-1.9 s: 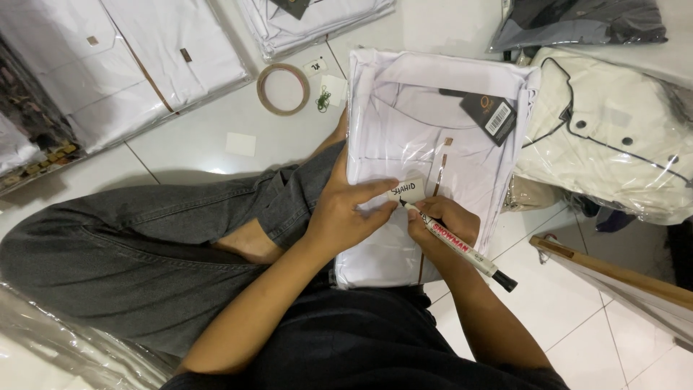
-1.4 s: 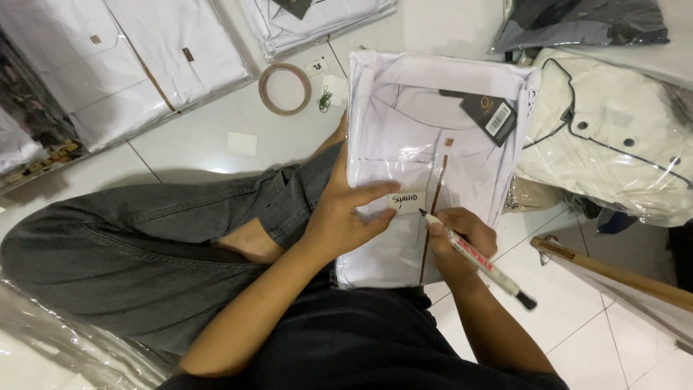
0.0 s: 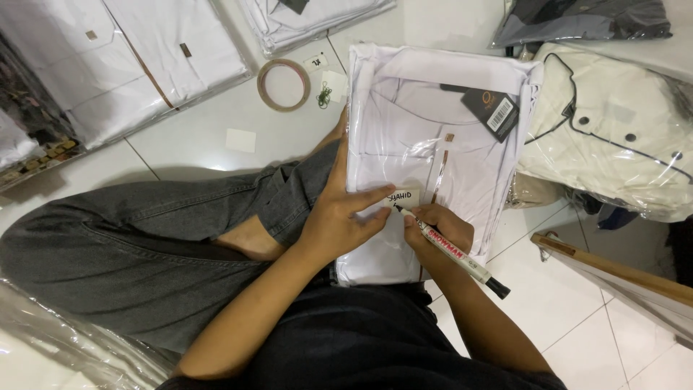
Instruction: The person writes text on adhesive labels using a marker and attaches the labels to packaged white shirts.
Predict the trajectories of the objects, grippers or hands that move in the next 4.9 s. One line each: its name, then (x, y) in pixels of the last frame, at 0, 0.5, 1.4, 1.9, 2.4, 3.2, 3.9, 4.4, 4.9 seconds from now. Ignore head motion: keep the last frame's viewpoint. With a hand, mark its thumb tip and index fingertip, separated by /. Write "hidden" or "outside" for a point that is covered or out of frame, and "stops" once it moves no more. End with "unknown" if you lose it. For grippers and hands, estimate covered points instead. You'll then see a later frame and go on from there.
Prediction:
white marker pen: (452, 250) (454, 247) (463, 253) (458, 246) (456, 248) (458, 247) (458, 246) (459, 248) (471, 250)
black marker cap: (498, 287) (500, 285) (509, 292) (503, 285) (503, 285) (503, 285) (503, 284) (503, 285) (521, 286)
right hand: (406, 210)/(419, 220) (406, 208)/(418, 211) (417, 214)/(429, 221) (408, 209)/(427, 219) (406, 207)/(418, 215) (410, 206)/(425, 216) (414, 207)/(429, 218) (420, 207)/(428, 218) (427, 213)/(436, 220)

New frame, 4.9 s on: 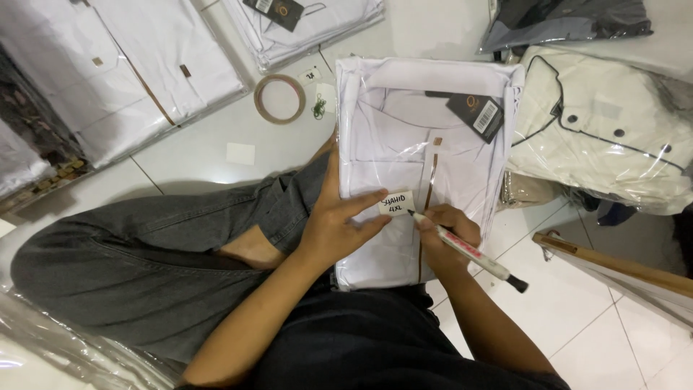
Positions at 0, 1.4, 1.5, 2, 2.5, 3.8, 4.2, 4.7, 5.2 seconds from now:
packaged white shirts bundle: (418, 169) (394, 175) (394, 178) (393, 180) (348, 184) (245, 178) (222, 187) (215, 183) (215, 183)
white marker pen: (467, 250) (416, 234) (421, 236) (476, 212) (437, 211) (291, 165) (287, 169) (255, 182) (299, 197)
black marker cap: (518, 284) (443, 284) (445, 287) (471, 246) (439, 254) (336, 184) (339, 186) (265, 215) (256, 205)
white handwritten paper label: (396, 204) (187, 196) stops
left hand: (389, 213)/(387, 194) (347, 207)/(345, 195) (346, 207)/(348, 197) (343, 205)/(336, 179) (300, 207)/(223, 151) (195, 187)/(136, 167) (140, 202)/(88, 177) (253, 212)/(249, 185) (294, 204)/(298, 233)
right hand: (422, 216)/(432, 222) (390, 192)/(389, 185) (396, 196)/(393, 187) (458, 160)/(478, 150) (409, 153)/(431, 140) (279, 135)/(289, 111) (265, 145)/(276, 110) (281, 137)/(274, 128) (336, 123)/(333, 139)

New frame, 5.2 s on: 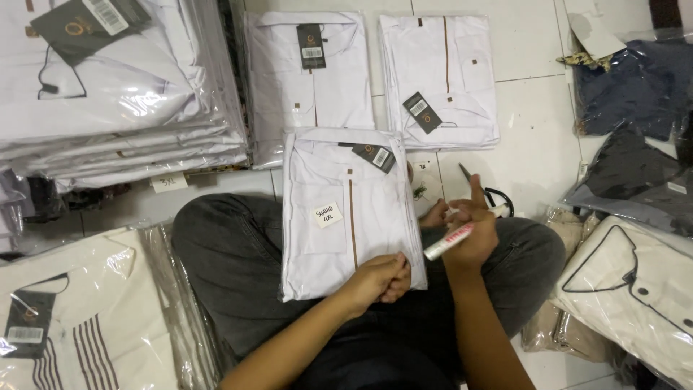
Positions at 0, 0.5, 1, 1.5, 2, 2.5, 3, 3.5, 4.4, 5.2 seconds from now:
white marker pen: (449, 241) (456, 246) (444, 243) (462, 195) (477, 177) (455, 172) stops
black marker cap: (379, 239) (379, 228) (392, 240) (424, 211) (464, 204) (460, 203) (455, 201) (447, 199) stops
roll of masking tape: (411, 173) (411, 173) (411, 173) (411, 173) (411, 173) (414, 172) (440, 191) (397, 240) (391, 286) (398, 236)
left hand: (404, 251)/(397, 275) (380, 231)/(380, 216) (396, 243)/(394, 236) (412, 250)/(391, 212) (388, 238)/(389, 232) (362, 224)/(366, 223) (386, 239)/(372, 209) (416, 268)/(378, 200) (366, 320)/(378, 225) (390, 248)/(387, 233)
right hand: (468, 206)/(461, 216) (450, 232)/(431, 233) (419, 231)/(419, 241) (464, 187)/(445, 194) (453, 183)/(476, 169) (409, 193)/(411, 183) (453, 218)/(450, 210) (405, 257)/(398, 246) (404, 305)/(386, 263) (380, 270)/(395, 234)

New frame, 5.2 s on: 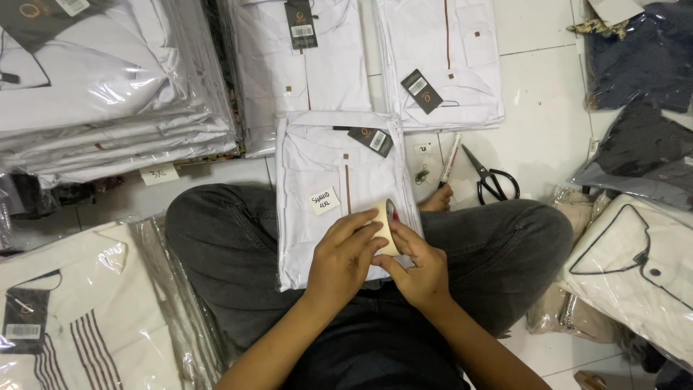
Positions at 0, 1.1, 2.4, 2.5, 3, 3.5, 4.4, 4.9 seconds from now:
roll of masking tape: (386, 227) (395, 226) (396, 217) (398, 218) (389, 231) (384, 252) (383, 305) (387, 318)
left hand: (385, 238)/(381, 222) (384, 235)/(379, 232) (377, 228)/(378, 222) (380, 229)/(381, 224) (372, 234)/(374, 240) (372, 238)/(376, 251) (391, 295)/(391, 271) (387, 300)/(390, 293)
right hand: (376, 260)/(392, 223) (378, 252)/(397, 220) (379, 244)/(399, 210) (380, 244)/(400, 212) (376, 251)/(391, 219) (377, 249)/(375, 231) (388, 275)/(389, 271) (389, 292)/(392, 282)

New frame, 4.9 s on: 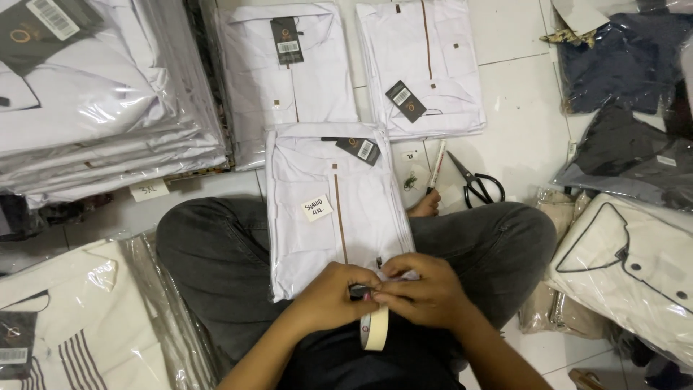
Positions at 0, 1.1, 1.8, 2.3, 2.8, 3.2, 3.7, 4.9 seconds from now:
roll of masking tape: (375, 325) (366, 319) (367, 326) (365, 327) (364, 328) (364, 328) (365, 328) (355, 314)
black scissors: (474, 181) (466, 167) (467, 249) (426, 287) (410, 293) (408, 292) (409, 291) hidden
small piece of masking tape: hidden hidden hidden hidden hidden hidden (359, 295) (334, 250)
left hand: (376, 306)/(379, 300) (358, 284)/(361, 293) (363, 295)/(356, 299) (357, 288)/(350, 301) (357, 287)/(351, 300) (357, 288)/(350, 301) (354, 284)/(350, 295) (349, 304)/(332, 251)
right hand: (377, 298)/(380, 288) (478, 187)/(472, 162) (475, 295)/(449, 252) (438, 313)/(407, 278) (419, 314)/(390, 291) (417, 313)/(386, 290) (421, 311)/(391, 284) (415, 189)/(406, 183)

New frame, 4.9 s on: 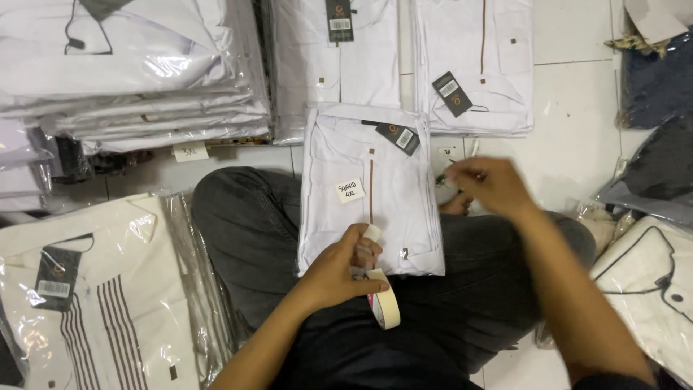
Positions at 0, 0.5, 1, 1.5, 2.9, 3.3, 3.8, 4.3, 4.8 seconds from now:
small piece of masking tape: (371, 233) (368, 211) (357, 175) (351, 181) (346, 179) stops
left hand: (382, 289)/(369, 234) (377, 245)/(364, 213) (347, 205)/(335, 180) (348, 203)/(339, 186) (348, 205)/(337, 189) (348, 205)/(337, 191) (342, 190)/(336, 189) (335, 184)/(334, 188) (342, 183)/(336, 178)
right hand: (459, 184)/(451, 176) (377, 212)/(375, 205) (361, 181)/(361, 176) (354, 179)/(355, 176) (347, 183)/(349, 175) (344, 184)/(350, 172) (350, 190)/(350, 171) (352, 187)/(351, 161) (353, 189)/(352, 158)

